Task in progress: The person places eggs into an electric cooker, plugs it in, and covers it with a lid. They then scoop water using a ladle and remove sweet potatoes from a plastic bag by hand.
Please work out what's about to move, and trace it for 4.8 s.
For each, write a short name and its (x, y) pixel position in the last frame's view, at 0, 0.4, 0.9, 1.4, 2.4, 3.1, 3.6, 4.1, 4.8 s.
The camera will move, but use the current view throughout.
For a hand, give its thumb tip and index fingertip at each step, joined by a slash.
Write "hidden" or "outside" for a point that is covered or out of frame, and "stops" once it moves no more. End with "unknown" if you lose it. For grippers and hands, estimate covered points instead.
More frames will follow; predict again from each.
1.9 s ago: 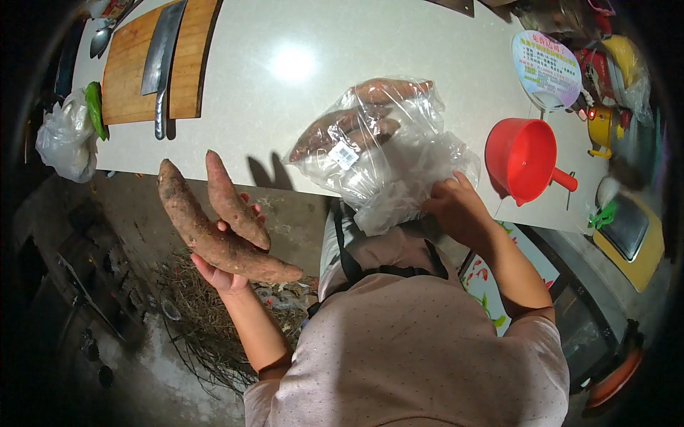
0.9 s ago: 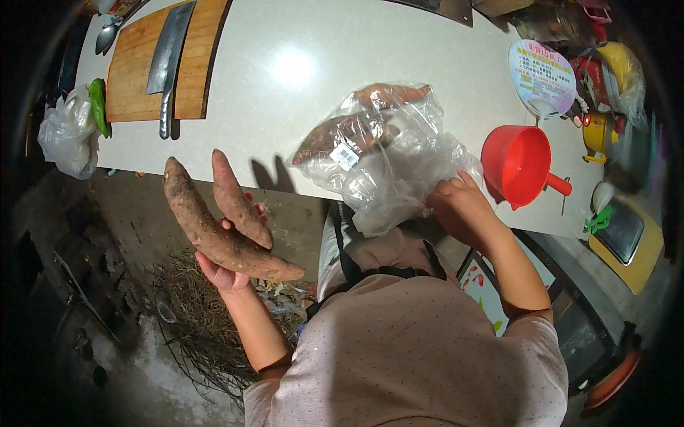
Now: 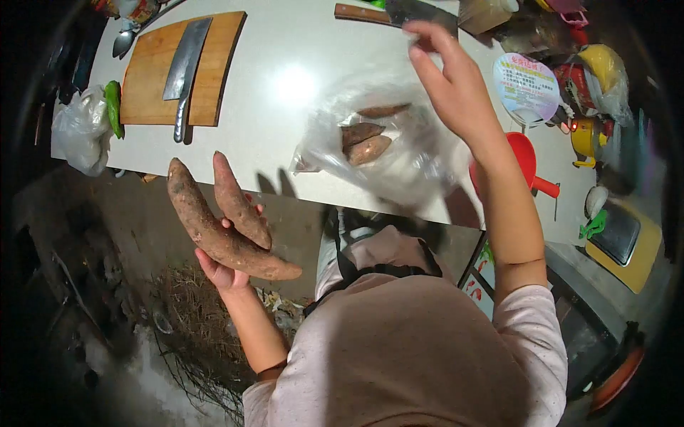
clear plastic bag: (376, 139) (371, 117) (372, 155) (371, 149) (381, 169) (381, 169) (381, 169) (359, 178) (381, 126)
pair of sweet potatoes, one long and curved, one reddish: (227, 224) (220, 247) (218, 269) (213, 309) (247, 268) (242, 323) (250, 326) (204, 302) (198, 319)
pair of knobbly brown sweet potatoes: (361, 142) hidden hidden hidden (453, 167) (266, 332) (266, 347) (226, 317) (227, 331)
left hand: (192, 253)/(225, 219) (190, 280)/(218, 243) (191, 296)/(218, 258) (194, 331)/(209, 298) (206, 290)/(237, 254) (257, 372)/(228, 306) (247, 369)/(227, 300) (201, 340)/(205, 291) (213, 358)/(204, 311)
right hand: (414, 60)/(409, 44) (392, 147)/(389, 125) (372, 150)/(362, 142) (376, 154)/(370, 142) (471, 230)/(454, 154) (321, 357)/(272, 310) (317, 378)/(275, 344) (386, 170)/(379, 161) (377, 94)/(377, 89)

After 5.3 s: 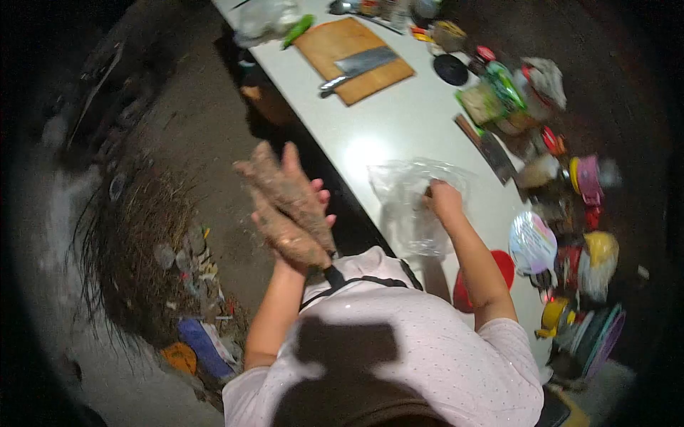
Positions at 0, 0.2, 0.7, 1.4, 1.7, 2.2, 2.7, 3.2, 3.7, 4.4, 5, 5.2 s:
clear plastic bag: (417, 203) (441, 216) (439, 235) (435, 226) (399, 247) (345, 313) (377, 322) hidden hidden hidden hidden hidden
pair of sweet potatoes, one long and curved, one reddish: (295, 173) (312, 189) (333, 210) (273, 216) (211, 231) (210, 249) (234, 250) (227, 228) (232, 206) (158, 172) (113, 138) (116, 123)
pair of knobbly brown sweet potatoes: (286, 211) (301, 226) (322, 244) (257, 245) (197, 253) (195, 264) (215, 270) (208, 249) (214, 230) (154, 198) (110, 155) (113, 139)
small curved sweet potato: hidden (446, 208) (438, 227) (385, 231) (351, 266) (330, 343) (358, 310) hidden hidden hidden (146, 140) (131, 121)
left hand: (251, 208)/(305, 178) (268, 220)/(326, 194) (292, 249)/(343, 213) (237, 232)/(284, 219) (180, 238)/(216, 235) (188, 243)/(219, 254) (205, 250)/(245, 260) (196, 214)/(223, 207) (191, 206)/(230, 192) (135, 198)/(163, 172) (102, 161)/(115, 142) (104, 145)/(118, 126)
right hand: (427, 196)/(434, 189) (442, 207)/(450, 204) (461, 217)/(451, 220) (403, 207)/(396, 215) (374, 248)/(372, 254) (351, 335)/(342, 336) (369, 301)/(378, 304) (360, 279)/(371, 275) (378, 268)/(388, 266) (337, 258)/(351, 258) (144, 117)/(148, 132) (130, 106)/(132, 117)

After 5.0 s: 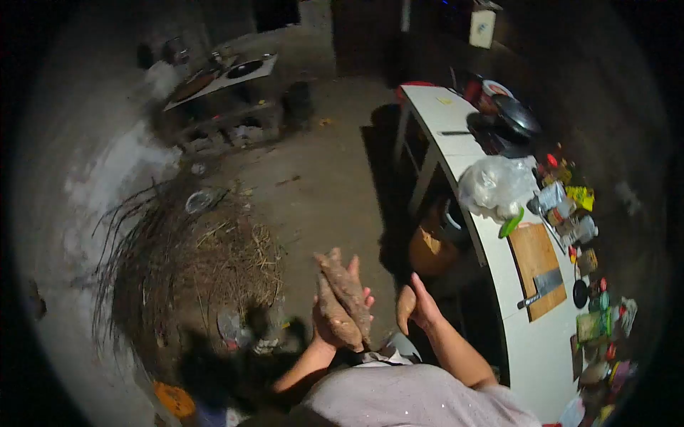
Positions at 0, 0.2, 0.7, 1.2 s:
pair of sweet potatoes, one long and curved, one reddish: (355, 275) (341, 232) (337, 124) (328, 76)
pair of knobbly brown sweet potatoes: (342, 299) (331, 258) (334, 140) (323, 85)
small curved sweet potato: (405, 306) (383, 260) (356, 121) (338, 80)
left hand: (314, 294)/(355, 282) (304, 253)/(341, 239) (316, 136)/(334, 130) (311, 80)/(325, 81)
right hand: (416, 276)/(397, 288) (385, 233)/(377, 247) (361, 112)/(350, 119) (342, 72)/(339, 77)

